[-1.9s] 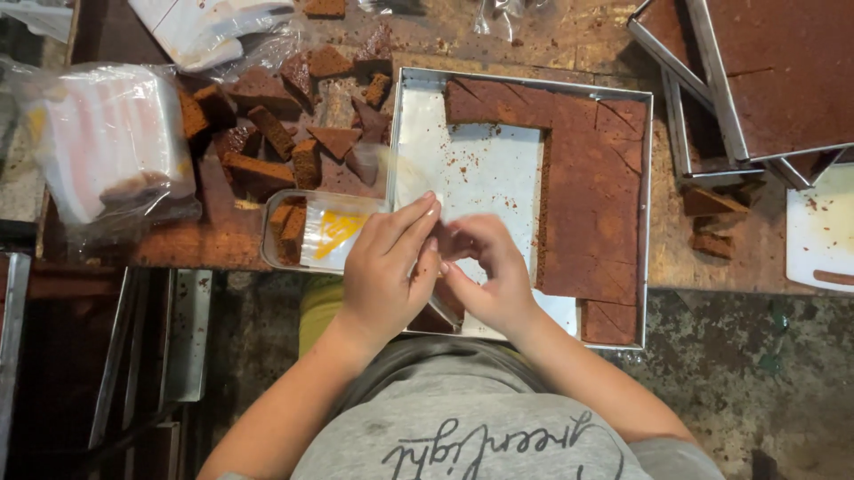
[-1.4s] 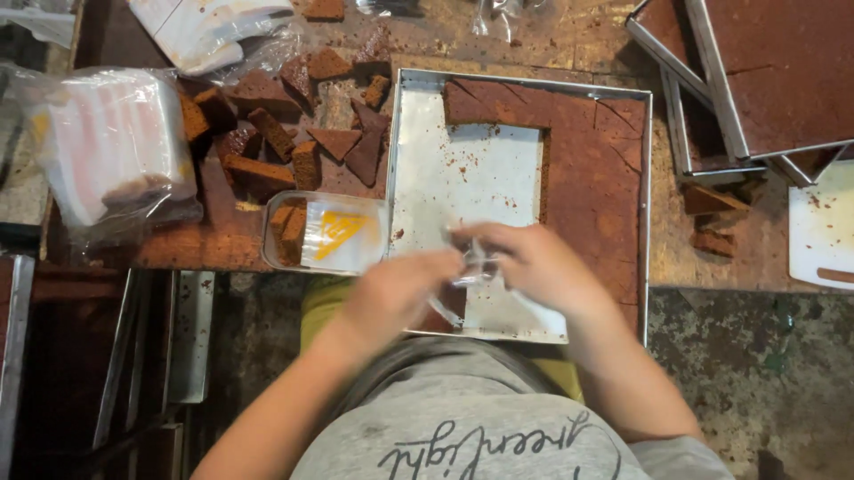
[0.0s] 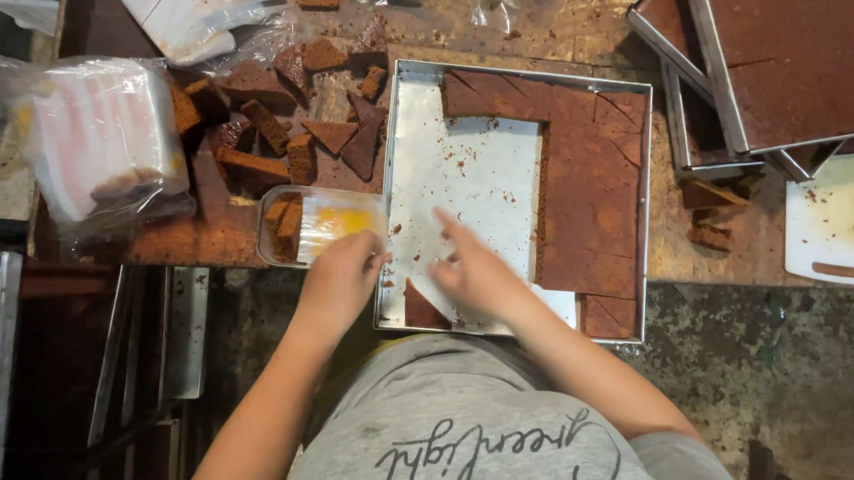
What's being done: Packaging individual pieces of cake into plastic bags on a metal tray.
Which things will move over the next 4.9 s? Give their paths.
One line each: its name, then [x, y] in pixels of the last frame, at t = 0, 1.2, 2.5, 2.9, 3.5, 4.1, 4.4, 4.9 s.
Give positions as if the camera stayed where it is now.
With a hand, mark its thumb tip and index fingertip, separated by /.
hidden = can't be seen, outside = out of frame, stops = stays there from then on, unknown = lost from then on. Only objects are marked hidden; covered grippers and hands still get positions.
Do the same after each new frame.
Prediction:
triangular brown cake piece: hidden [460, 101] [432, 234] [465, 65] hidden hidden hidden hidden
triangular brown cake piece: hidden hidden hidden [437, 234] [399, 214] hidden hidden hidden
triangular brown cake piece: hidden hidden hidden hidden [511, 91] [516, 101] [485, 168] [503, 172]
small clear plastic bag: hidden hidden [409, 221] [459, 63] hidden hidden hidden hidden
left hand: [383, 261]/[378, 254] [369, 252]/[366, 258] [409, 269]/[436, 228] [371, 264]/[380, 251] [385, 239]/[396, 189] [378, 263]/[367, 265] [375, 253]/[379, 248] [394, 253]/[416, 218]
right hand: [434, 276]/[440, 212] [456, 112]/[484, 91] [427, 262]/[430, 235] [480, 194]/[483, 147] [421, 244]/[397, 205] [539, 95]/[550, 86] [504, 183]/[509, 167] [517, 189]/[530, 179]

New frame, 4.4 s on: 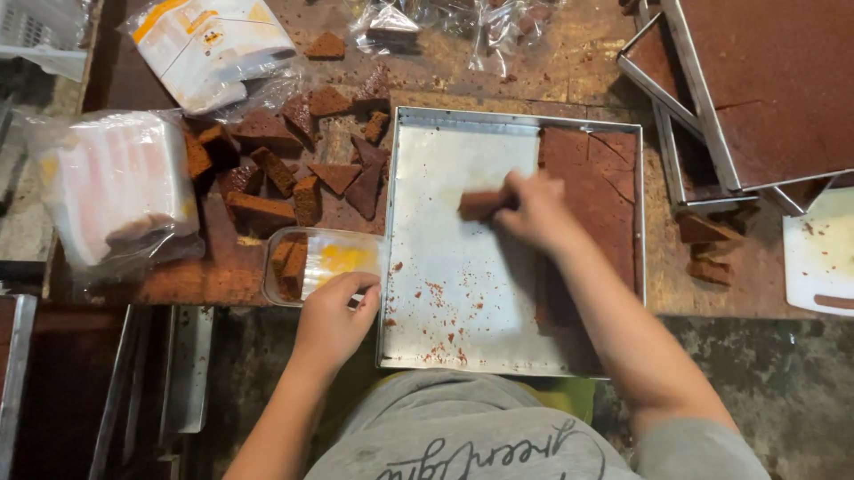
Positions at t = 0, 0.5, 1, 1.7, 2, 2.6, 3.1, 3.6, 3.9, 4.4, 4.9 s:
triangular brown cake piece: [483, 204] [498, 218] [468, 294] hidden hidden hidden hidden hidden hidden hidden hidden
triangular brown cake piece: hidden [481, 270] [481, 270] [386, 280] [516, 103] hidden hidden hidden hidden hidden hidden
triangular brown cake piece: hidden hidden hidden hidden hidden hidden hidden [450, 233] [385, 274] hidden hidden
triangular brown cake piece: hidden hidden hidden hidden hidden hidden hidden [438, 264] [438, 264] [438, 264] [392, 267]
long brown cake slab: [566, 273] [566, 273] [566, 273] [566, 273] [566, 273] [565, 246] [464, 302] [460, 317] stops
left hand: [376, 290]/[380, 285] [394, 292]/[415, 258] [429, 317]/[442, 301] [383, 281]/[390, 240] [432, 312]/[449, 283] [422, 328]/[429, 314] [421, 320]/[430, 305] [377, 295]/[370, 296] [374, 290]/[381, 255] [373, 297]/[375, 293] [382, 276]/[391, 235]
right hand: [502, 216]/[506, 201] [513, 231]/[524, 222] [480, 279]/[459, 264] [423, 298]/[391, 268] [533, 210]/[537, 189] [572, 134]/[606, 134] [410, 278]/[416, 238] [465, 240]/[460, 223] [422, 305]/[392, 278] [459, 244]/[447, 201] [415, 297]/[388, 264]

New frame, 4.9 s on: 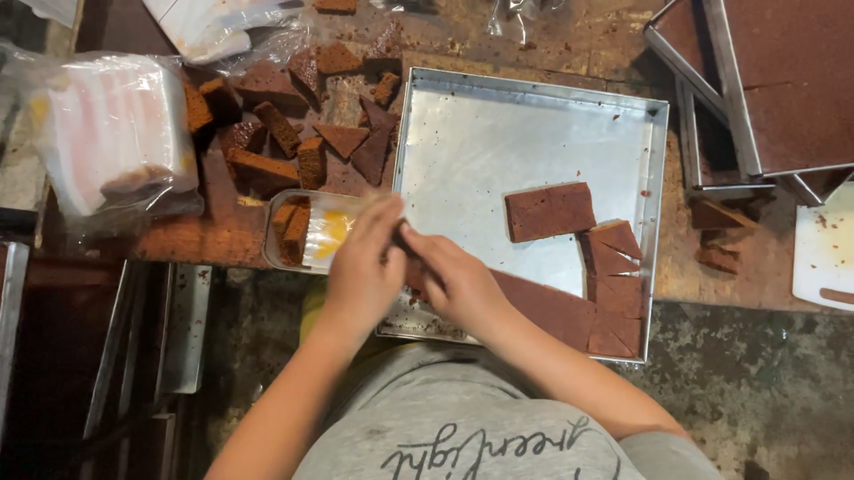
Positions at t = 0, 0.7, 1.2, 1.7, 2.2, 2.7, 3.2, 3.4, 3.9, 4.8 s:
triangular brown cake piece: hidden [411, 249] [448, 224] [439, 206] [431, 192] [449, 185] [460, 209] [438, 245] [450, 244] hidden
left hand: [391, 246]/[403, 204] [384, 265]/[388, 259] [391, 260]/[400, 218] [363, 265]/[371, 230] [364, 268]/[373, 233] [368, 266]/[375, 233] [380, 263]/[390, 223] [412, 267]/[428, 222] [476, 313]/[513, 277] [424, 278]/[437, 263]
right hand: [423, 269]/[398, 234] [414, 259]/[422, 260] [452, 237]/[457, 207] [371, 156]/[361, 142] [391, 123]/[375, 105] [462, 186]/[450, 160] [466, 226]/[488, 185] [452, 263]/[453, 243] [475, 248]/[489, 207] [493, 247]/[504, 227]

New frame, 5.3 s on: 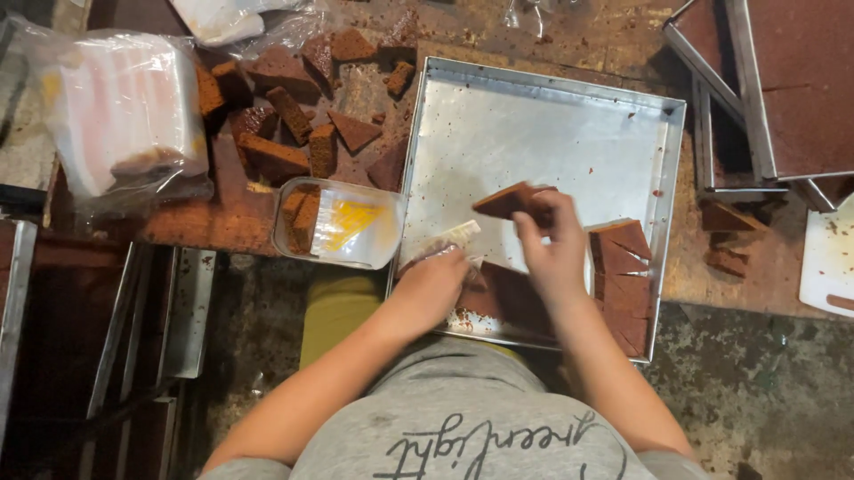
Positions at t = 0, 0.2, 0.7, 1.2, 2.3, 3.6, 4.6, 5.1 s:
triangular brown cake piece: [510, 203] [464, 244] hidden hidden hidden hidden hidden hidden
triangular brown cake piece: hidden [536, 211] [536, 211] [514, 202] hidden hidden hidden hidden
triangular brown cake piece: hidden hidden [457, 264] [457, 264] [457, 264] [457, 264] [457, 264] [458, 246]
triangular brown cake piece: hidden hidden hidden hidden hidden [604, 250] [577, 240] [465, 258]
small clear plastic bag: hidden hidden hidden hidden hidden hidden [372, 214] [463, 259]
left hand: [455, 278]/[464, 275] [450, 265]/[463, 220] [379, 266]/[380, 265] [402, 251]/[421, 224] [396, 240]/[414, 225] [391, 256]/[410, 206] [376, 255]/[396, 232] [418, 267]/[432, 248]
right hand: [518, 213]/[538, 195] [493, 288]/[468, 244] [553, 213]/[576, 205] [534, 221]/[546, 202] [567, 234]/[592, 214] [461, 240]/[444, 212] [565, 250]/[587, 203] [481, 240]/[456, 231]

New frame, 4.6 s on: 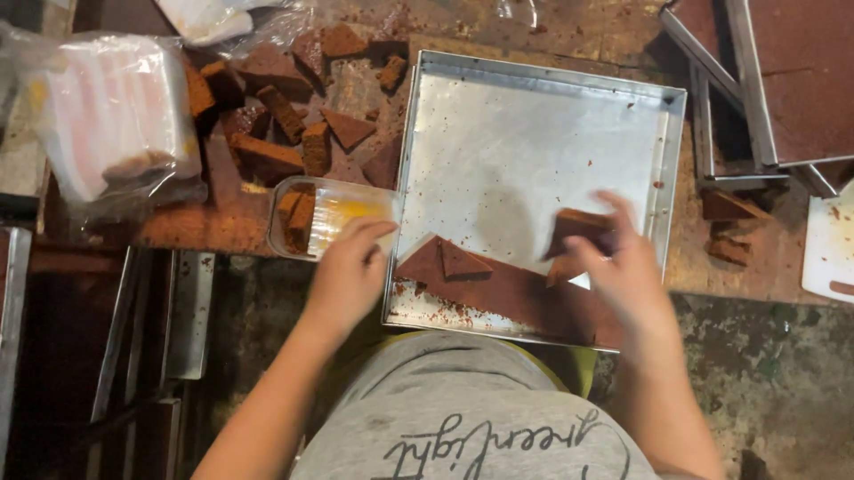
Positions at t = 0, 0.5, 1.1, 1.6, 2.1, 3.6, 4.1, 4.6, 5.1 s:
triangular brown cake piece: [462, 261] [461, 241] [460, 224] [430, 211] hidden hidden hidden hidden hidden
triangular brown cake piece: [580, 231] [467, 253] hidden hidden hidden hidden hidden hidden hidden
triangular brown cake piece: hidden hidden hidden hidden [462, 203] [472, 143] [449, 210] [453, 237] [527, 184]
small clear plastic bag: [371, 211] [465, 254] hidden hidden hidden hidden hidden hidden hidden
left hand: [377, 252]/[396, 228] [420, 263]/[433, 243] [389, 252]/[390, 247] [447, 282]/[479, 249] [395, 251]/[385, 249] [378, 261]/[385, 248] [392, 253]/[408, 228] [438, 259]/[456, 215] [395, 245]/[404, 226]
right hand: [568, 242]/[590, 193] [482, 234]/[456, 225] [467, 232]/[456, 210] [464, 246]/[468, 220] [483, 251]/[470, 220] [552, 137]/[572, 76] [444, 194]/[448, 180] [463, 225]/[465, 219] [536, 204]/[505, 184]

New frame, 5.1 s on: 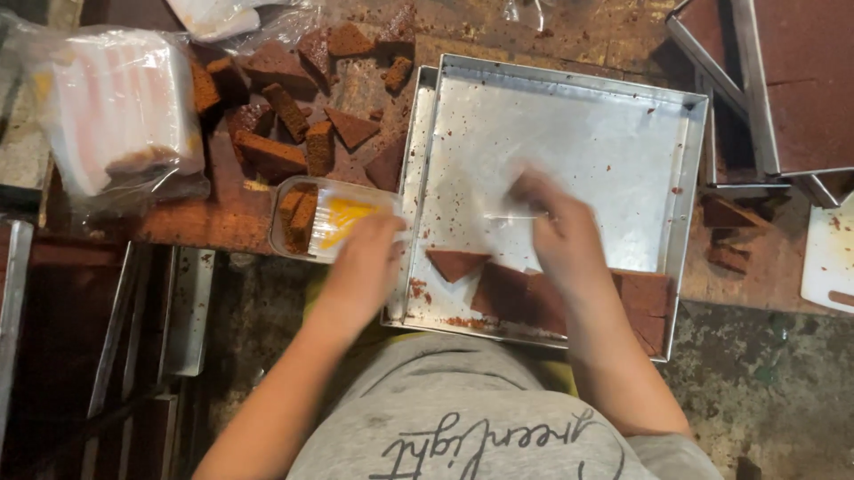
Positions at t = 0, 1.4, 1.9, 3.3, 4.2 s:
triangular brown cake piece: hidden [495, 288] [481, 242] hidden hidden
left hand: [396, 246]/[405, 228] [383, 259]/[385, 254] [419, 270]/[431, 257] [367, 246]/[380, 236] [379, 261]/[384, 253]
right hand: [538, 209]/[508, 189] [493, 298]/[501, 229] [495, 263]/[497, 240] [430, 277]/[427, 256] [579, 228]/[586, 194]

